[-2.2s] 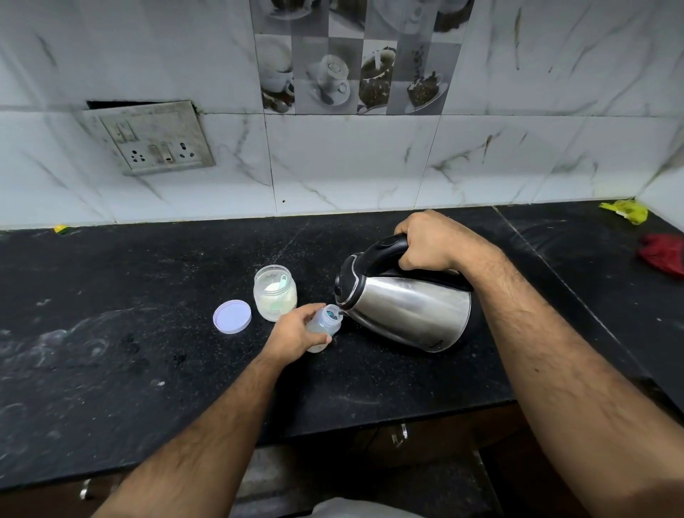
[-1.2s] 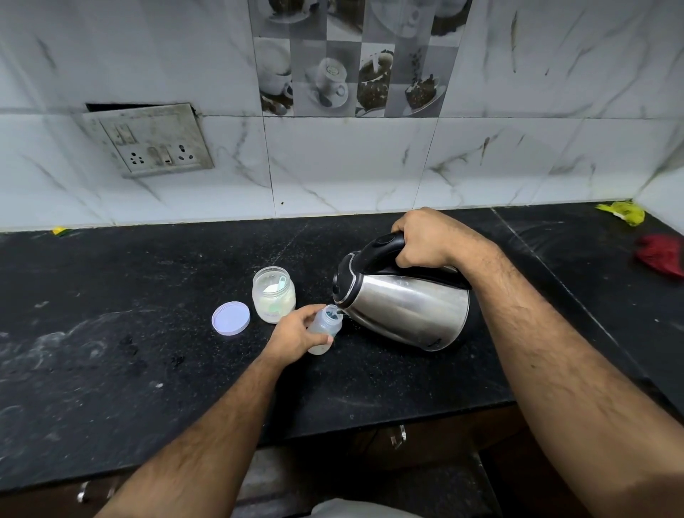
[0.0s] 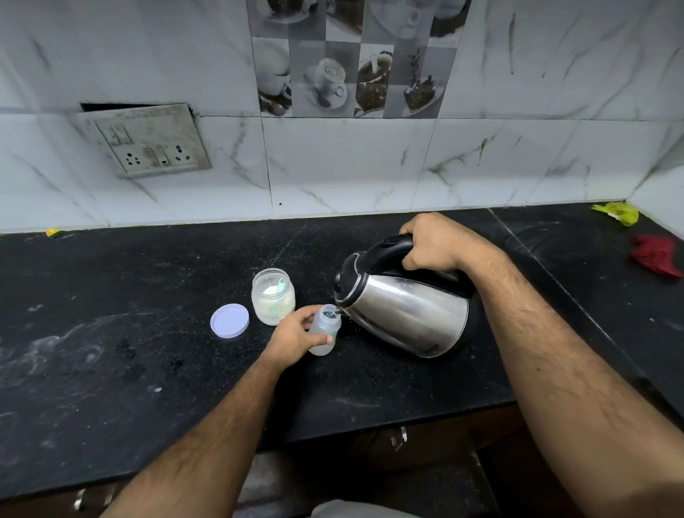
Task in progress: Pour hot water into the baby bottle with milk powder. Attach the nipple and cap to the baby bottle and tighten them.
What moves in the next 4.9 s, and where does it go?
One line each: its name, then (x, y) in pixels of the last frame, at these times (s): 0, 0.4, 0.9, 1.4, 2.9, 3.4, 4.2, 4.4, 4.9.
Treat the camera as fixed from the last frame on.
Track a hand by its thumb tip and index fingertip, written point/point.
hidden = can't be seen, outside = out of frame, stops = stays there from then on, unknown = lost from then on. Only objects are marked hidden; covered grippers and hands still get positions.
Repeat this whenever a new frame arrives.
steel electric kettle with black handle: (404, 303) (401, 307) (384, 246) (351, 225) (341, 236) stops
bottle nipple with blue ring: hidden hidden (364, 306) (364, 306) (364, 306) (360, 306) (331, 306) (332, 311) (329, 315)
right hand: (411, 264)/(409, 259) (429, 270)/(427, 265) (428, 234)/(430, 225) (381, 215)/(385, 205) (384, 275)/(384, 268) (367, 309)/(364, 296) (335, 309)/(319, 296) (335, 316)/(321, 301) (329, 320)/(325, 305)

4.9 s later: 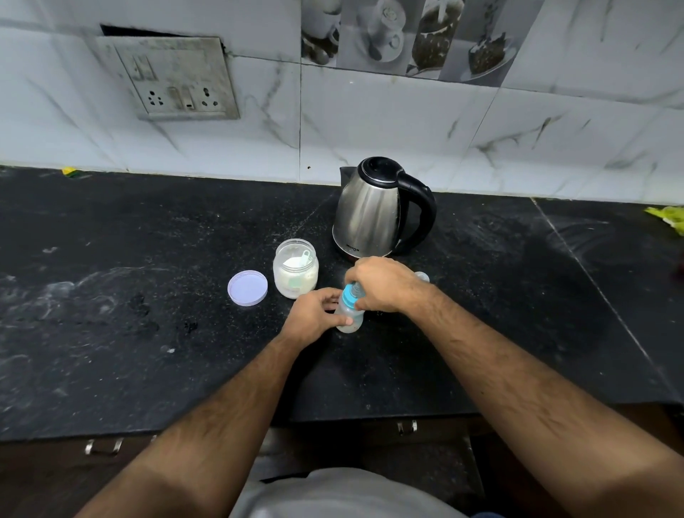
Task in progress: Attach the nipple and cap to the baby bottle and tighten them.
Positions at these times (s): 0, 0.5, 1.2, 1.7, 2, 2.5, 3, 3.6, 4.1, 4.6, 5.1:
right hand: (355, 303)/(351, 286) (355, 310)/(346, 282) (361, 312)/(352, 287) (350, 312)/(358, 286) (352, 308)/(352, 283) (349, 306)/(359, 289) (356, 310)/(351, 290) (354, 313)/(354, 287) (363, 310)/(359, 294) (359, 308)/(365, 297) (401, 296)/(395, 274)

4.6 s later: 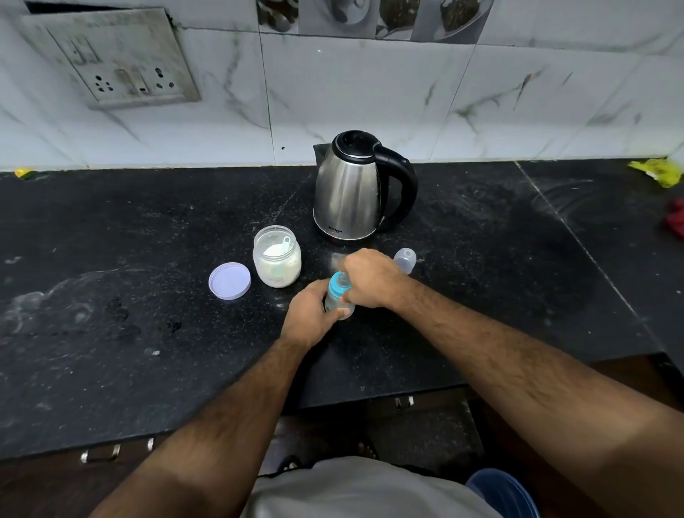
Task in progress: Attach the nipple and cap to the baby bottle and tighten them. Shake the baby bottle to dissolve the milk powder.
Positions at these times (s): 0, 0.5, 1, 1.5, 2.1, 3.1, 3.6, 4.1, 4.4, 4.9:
translucent baby bottle: (339, 304) (341, 305) (342, 304) (342, 304) (341, 305) (341, 305) (340, 305) (346, 312) (357, 316) (384, 288)
bottle nipple with blue ring: (340, 284) (343, 283) (342, 283) (343, 283) (342, 287) (343, 288) (343, 288) (356, 284) (370, 284) (407, 255)
clear plastic bottle cap: (404, 261) (404, 260) (405, 259) (397, 256) (348, 271) (344, 279) (344, 279) (359, 274) (372, 278) (420, 251)
left hand: (347, 312)/(337, 284) (342, 314)/(332, 275) (335, 310)/(332, 281) (335, 310)/(334, 283) (334, 307)/(334, 284) (334, 306)/(335, 287) (322, 339)/(311, 306) (321, 358)/(294, 318) (319, 357)/(295, 318) (315, 348)/(293, 314)
right hand: (346, 292)/(351, 279) (387, 275)/(380, 253) (404, 265)/(407, 242) (394, 264)/(397, 242) (350, 286)/(343, 255) (348, 295)/(342, 260) (336, 311)/(354, 255) (340, 307)/(372, 256) (355, 305)/(387, 253) (392, 270)/(425, 233)

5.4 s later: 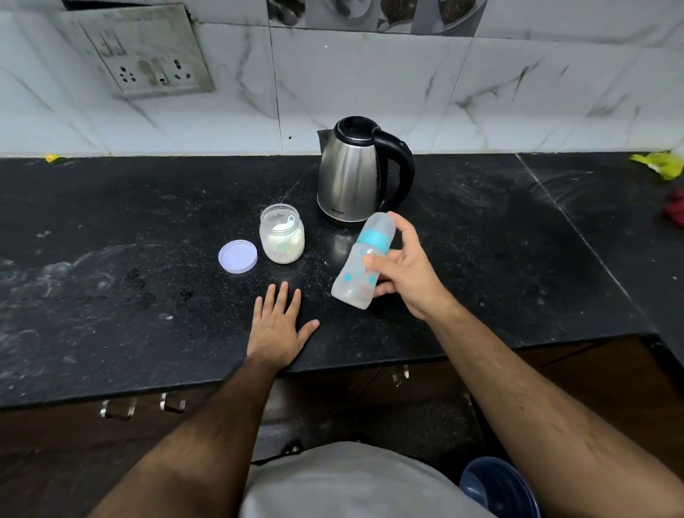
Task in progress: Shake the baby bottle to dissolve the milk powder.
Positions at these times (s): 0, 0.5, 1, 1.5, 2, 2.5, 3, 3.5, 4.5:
translucent baby bottle: (358, 274) (369, 270) (368, 270) (373, 259) (373, 258) (378, 248) (376, 250) (366, 255) (360, 269)
bottle nipple with blue ring: (374, 239) (389, 234) (390, 238) (399, 229) (399, 228) (405, 219) (404, 221) (389, 220) (374, 231)
clear plastic bottle cap: (379, 225) (396, 223) (398, 226) (409, 219) (409, 218) (415, 208) (414, 210) (396, 208) (379, 216)
right hand: (366, 254)/(388, 214) (377, 248)/(400, 215) (375, 251)/(400, 219) (379, 244)/(410, 214) (377, 245)/(407, 213) (383, 236)/(412, 205) (383, 236)/(409, 207) (373, 235)/(396, 203) (364, 246)/(383, 206)

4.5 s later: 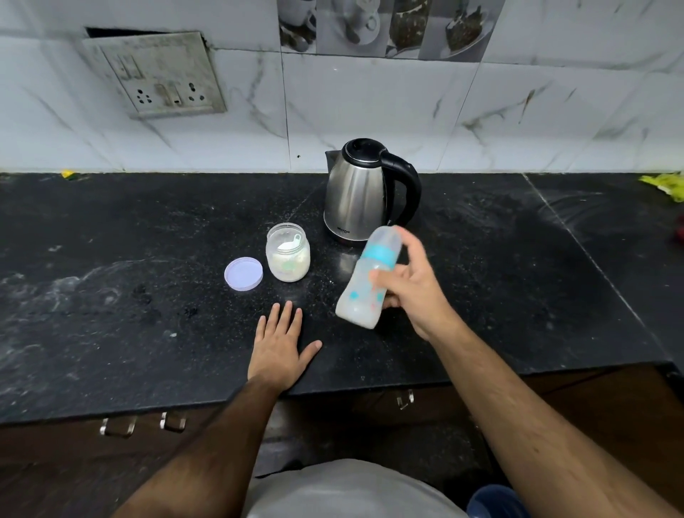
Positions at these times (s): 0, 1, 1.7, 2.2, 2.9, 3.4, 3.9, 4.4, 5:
translucent baby bottle: (364, 293) (364, 286) (376, 267) (369, 277) (362, 299) (370, 278) (375, 274) (379, 267) (362, 295)
bottle nipple with blue ring: (379, 254) (382, 248) (402, 236) (392, 243) (374, 258) (394, 244) (401, 244) (407, 237) (375, 257)
clear plastic bottle cap: (385, 239) (388, 234) (412, 227) (399, 230) (378, 244) (401, 234) (410, 233) (416, 227) (381, 242)
right hand: (369, 270)/(389, 229) (374, 262)/(393, 227) (383, 252)/(408, 223) (378, 257)/(399, 225) (368, 272)/(384, 232) (378, 259)/(400, 228) (383, 257)/(409, 229) (388, 252)/(413, 224) (369, 270)/(389, 231)

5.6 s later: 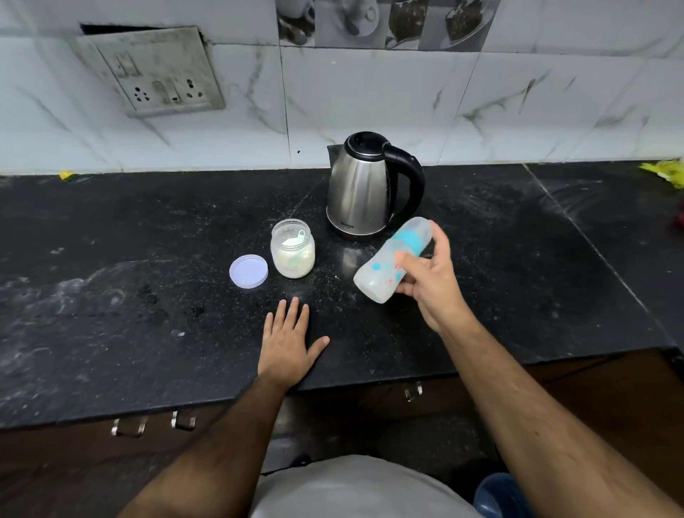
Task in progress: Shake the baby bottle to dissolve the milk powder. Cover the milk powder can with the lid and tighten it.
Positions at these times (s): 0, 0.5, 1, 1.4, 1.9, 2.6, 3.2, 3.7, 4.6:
translucent baby bottle: (385, 272) (373, 291) (363, 281) (356, 275) (377, 246) (390, 266) (391, 250) stops
bottle nipple with blue ring: (407, 241) (381, 255) (370, 246) (359, 240) (379, 212) (391, 244) (392, 232) stops
clear plastic bottle cap: (417, 230) (387, 240) (373, 230) (361, 225) (380, 195) (392, 231) (393, 220) stops
left hand: (325, 334)/(304, 304) (315, 319)/(303, 298) (348, 274)/(354, 263) (344, 269)/(351, 254) (365, 243)/(369, 223) (378, 264)/(379, 248) (380, 252)/(379, 239) (379, 258)/(379, 241) (282, 290)/(280, 285)
right hand: (388, 261)/(411, 225) (374, 282)/(386, 243) (367, 271)/(369, 250) (372, 265)/(364, 248) (390, 239)/(384, 218) (399, 263)/(395, 243) (404, 249)/(396, 233) (402, 253)/(395, 233) (338, 274)/(339, 265)

